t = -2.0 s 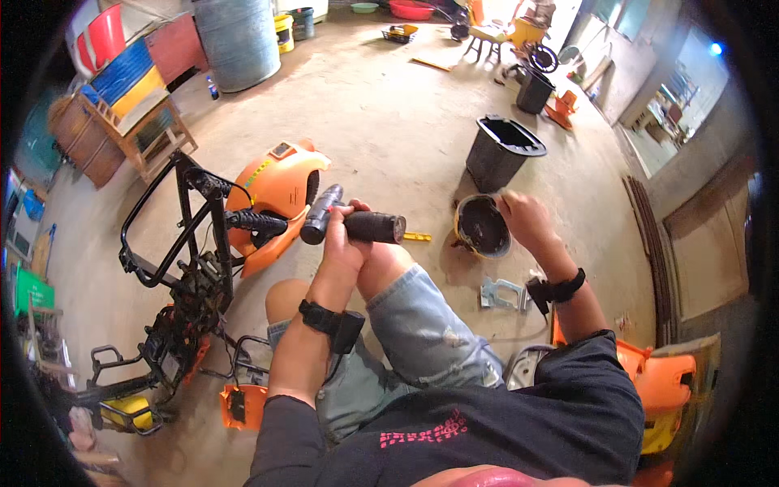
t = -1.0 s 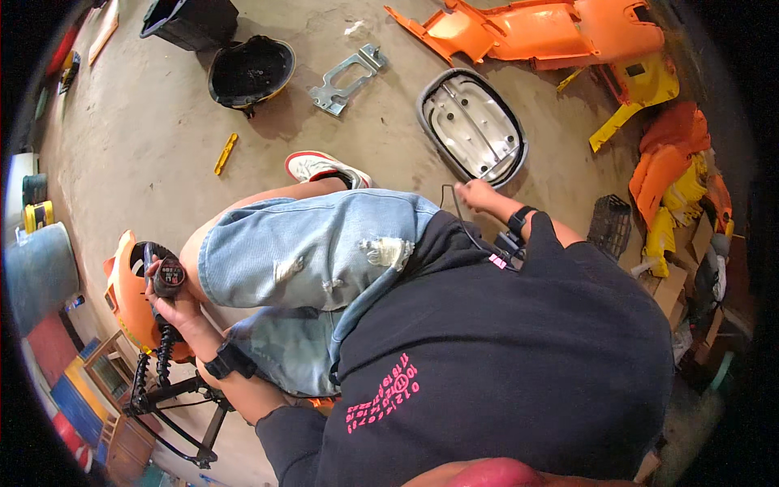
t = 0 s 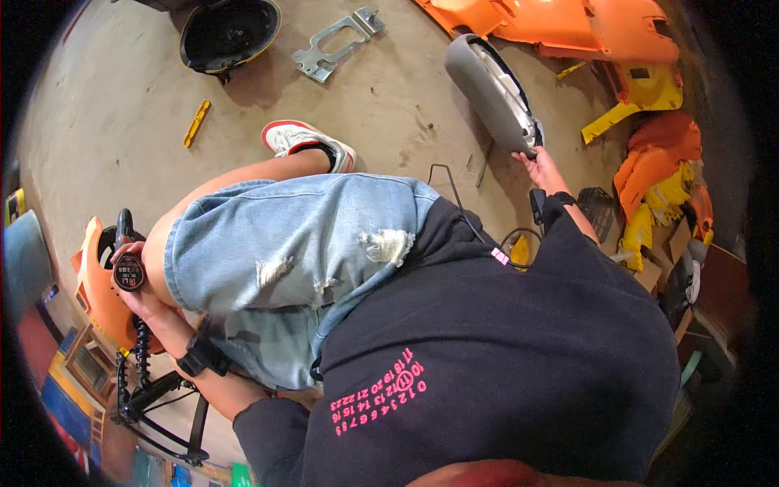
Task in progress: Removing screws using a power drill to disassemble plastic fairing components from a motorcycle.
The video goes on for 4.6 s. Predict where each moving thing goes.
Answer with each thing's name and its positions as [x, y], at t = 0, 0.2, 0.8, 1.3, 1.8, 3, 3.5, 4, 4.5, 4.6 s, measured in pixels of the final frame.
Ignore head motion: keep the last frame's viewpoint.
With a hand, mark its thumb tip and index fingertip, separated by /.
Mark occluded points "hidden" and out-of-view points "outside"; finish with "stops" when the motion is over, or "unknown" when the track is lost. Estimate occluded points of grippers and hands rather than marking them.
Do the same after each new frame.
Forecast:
black cordless drill: [127, 258] [128, 256] [130, 256] [134, 270] [137, 276] [123, 407] [114, 400] stops
gray motorcycle seat: [493, 95] [509, 103] [516, 95] [511, 95] [511, 95] hidden hidden hidden hidden hidden
metal screwdriver bit: hidden hidden hidden hidden hidden [45, 348] [44, 327] [40, 329] [39, 334] [41, 339]
left hand: [117, 271]/[122, 237] [122, 268]/[122, 240] [120, 268]/[118, 249] [122, 274]/[126, 248] [123, 280]/[124, 253] [144, 415]/[114, 379] [140, 411]/[112, 375] [138, 414]/[107, 380] [142, 412]/[113, 376] [142, 410]/[113, 372]
right hand: [529, 146]/[522, 145] [537, 153]/[531, 153] [507, 149]/[520, 151] [473, 157]/[474, 163] [463, 143]/[465, 149] unknown

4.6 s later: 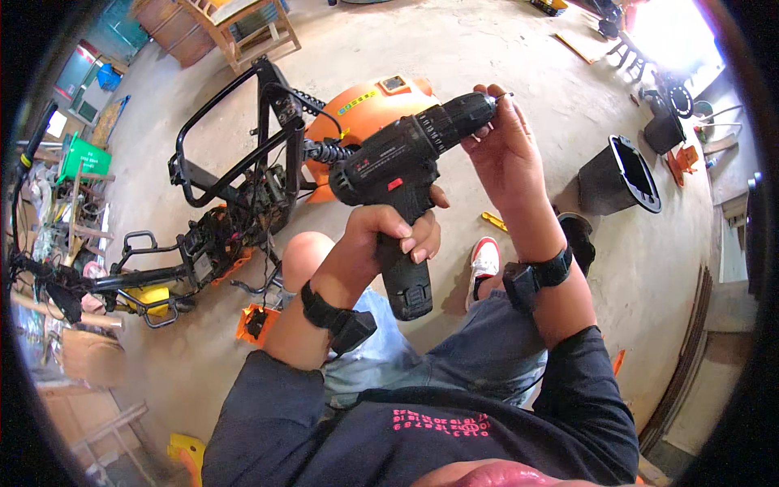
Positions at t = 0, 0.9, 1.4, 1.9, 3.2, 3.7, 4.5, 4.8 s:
black cordless drill: [399, 177] [435, 179] [428, 171] [431, 218] [428, 213] [473, 224] [488, 238] [480, 229]
metal screwdriver bit: [504, 96] [513, 90] [445, 26] [459, 111] [451, 95] [531, 119] [559, 155] [552, 128]
left hand: [394, 230]/[442, 203] [463, 227]/[472, 187] [397, 164]/[443, 163] [441, 211]/[448, 190] [398, 174]/[436, 188] [428, 188]/[462, 196] [453, 211]/[456, 205] [465, 214]/[472, 214]
right hand: [510, 100]/[488, 88] [516, 99]/[490, 82] [455, 248]/[422, 158] [442, 248]/[419, 195] [433, 241]/[411, 187] [572, 179]/[460, 148] [549, 148]/[489, 167] [568, 160]/[514, 158]

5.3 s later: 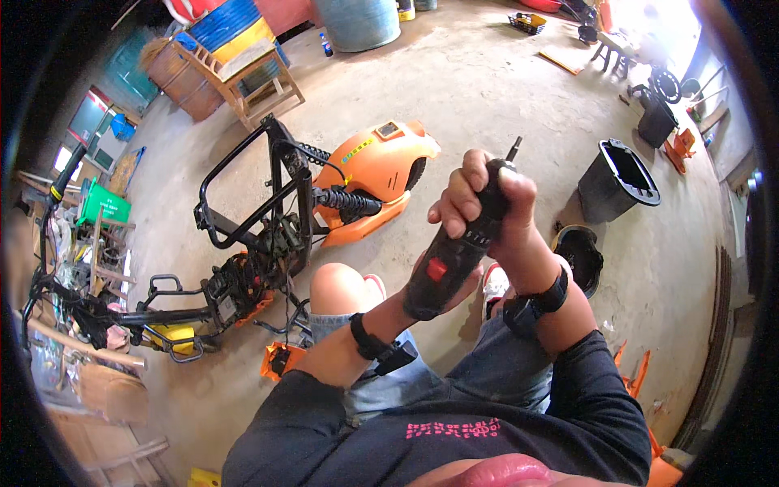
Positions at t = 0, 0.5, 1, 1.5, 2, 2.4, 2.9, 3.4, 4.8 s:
black cordless drill: [456, 246] [426, 203] [449, 197] [420, 249] [401, 283] [413, 287] [408, 276] [393, 272] [393, 269]
metal screwdriver bit: [514, 150] hidden hidden hidden hidden hidden hidden hidden [364, 240]
left hand: [475, 267]/[474, 261] [451, 231]/[428, 213] [413, 233]/[403, 204] [362, 214]/[372, 193] [352, 247]/[374, 239] [373, 249]/[394, 253] [391, 254]/[392, 257] [376, 252]/[376, 251] [375, 250]/[375, 249]
right hand: [507, 170]/[477, 184] [444, 195]/[423, 190] [465, 192]/[435, 177] [417, 265]/[413, 245] [393, 299]/[388, 281] [409, 308]/[393, 281] [418, 279]/[404, 261] [403, 276]/[391, 257] [403, 273]/[391, 255]

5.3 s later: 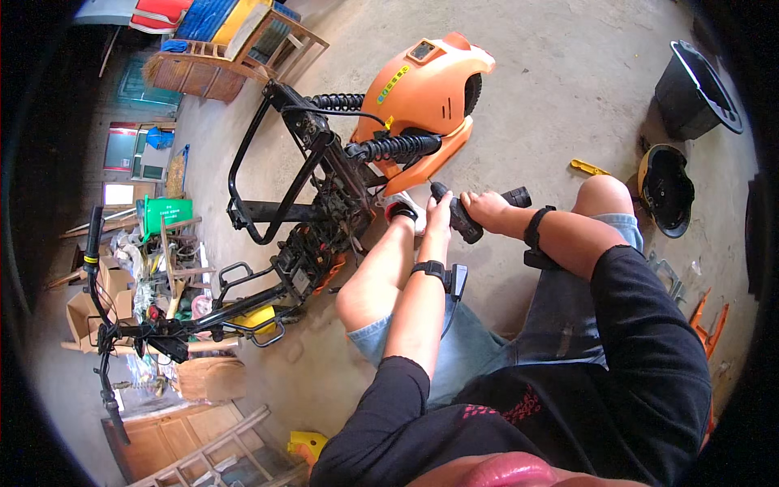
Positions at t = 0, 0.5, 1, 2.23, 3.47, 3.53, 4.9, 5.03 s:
black cordless drill: [469, 212] [470, 213] [471, 212] [475, 207] [490, 194] stops
left hand: [447, 190]/[446, 189] [451, 189]/[451, 194] [453, 188]/[452, 192] [428, 177]/[436, 172] [448, 165]/[462, 165] [448, 163]/[462, 162] [446, 159]/[453, 155] [445, 157]/[453, 155]
right hand: [481, 216]/[467, 198] [480, 216]/[470, 199] [486, 216]/[471, 198] [485, 212]/[475, 197] [500, 198]/[490, 181] stops

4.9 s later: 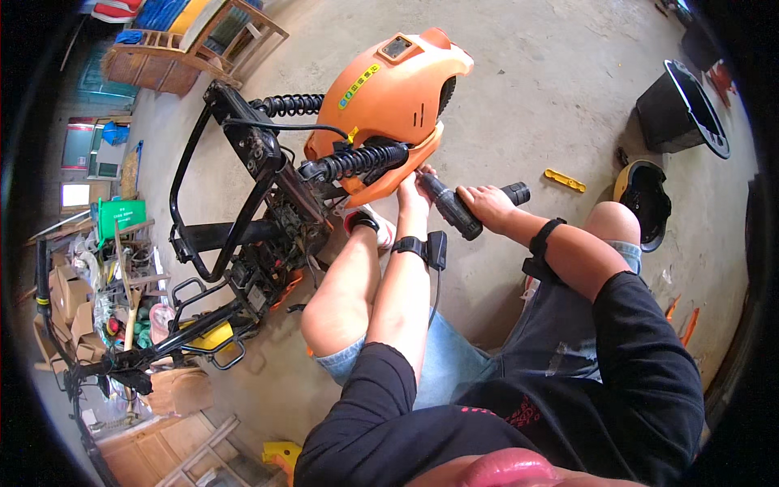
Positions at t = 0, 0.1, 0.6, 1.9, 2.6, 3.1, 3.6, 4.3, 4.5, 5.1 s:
black cordless drill: [464, 205] [465, 205] [463, 205] [474, 218] [485, 247] [498, 247] [524, 274] [640, 293] [739, 256] [597, 297]
metal screwdriver bit: hidden hidden hidden hidden [448, 206] [469, 224] [484, 231] hidden hidden hidden
long orange plastic side cover: [399, 172] [400, 170] [398, 172] [399, 173] [417, 172] [417, 172] [433, 193] [446, 203] [435, 204] [439, 177]
left hand: [411, 166]/[419, 162] [410, 164]/[419, 162] [409, 165]/[419, 163] [413, 172]/[420, 170] [405, 205]/[415, 217] [398, 179]/[405, 190] [420, 200]/[421, 207] [430, 209]/[435, 219] [419, 224]/[412, 231] [401, 217]/[399, 233]
right hand: [476, 210]/[462, 191] [476, 210]/[463, 192] [475, 210]/[462, 192] [485, 222]/[472, 203] [501, 247]/[492, 229] [520, 277]/[510, 247] [518, 279]/[517, 260] [620, 240]/[618, 232] [707, 226]/[715, 193] [578, 303]/[597, 284]

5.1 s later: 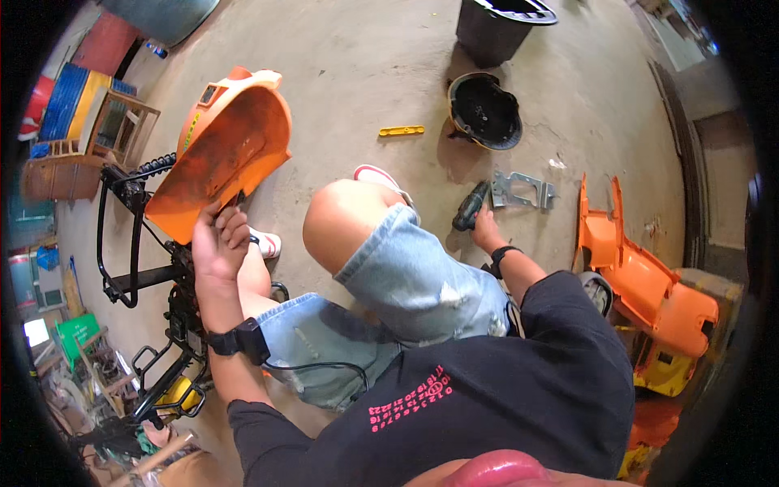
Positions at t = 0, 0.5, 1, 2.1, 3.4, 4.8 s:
black cordless drill: [472, 209] [460, 223] [460, 223] [460, 223] [460, 223] [484, 208]
long orange plastic side cover: [222, 162] [262, 150] [264, 155] [337, 115] [419, 70] [419, 70]
yellow utility knife: [400, 130] [400, 130] hidden [347, 119] [414, 71] [414, 71]
left hand: [218, 202]/[220, 213] [257, 169]/[257, 179] [267, 171]/[270, 177] [297, 138]/[311, 143] [290, 127]/[307, 126] [300, 153]/[314, 157]
right hand: [475, 230]/[485, 205] [470, 202]/[472, 200] [415, 139]/[419, 132] [405, 116]/[410, 129] [293, 136]/[293, 116] [473, 225]/[484, 221]

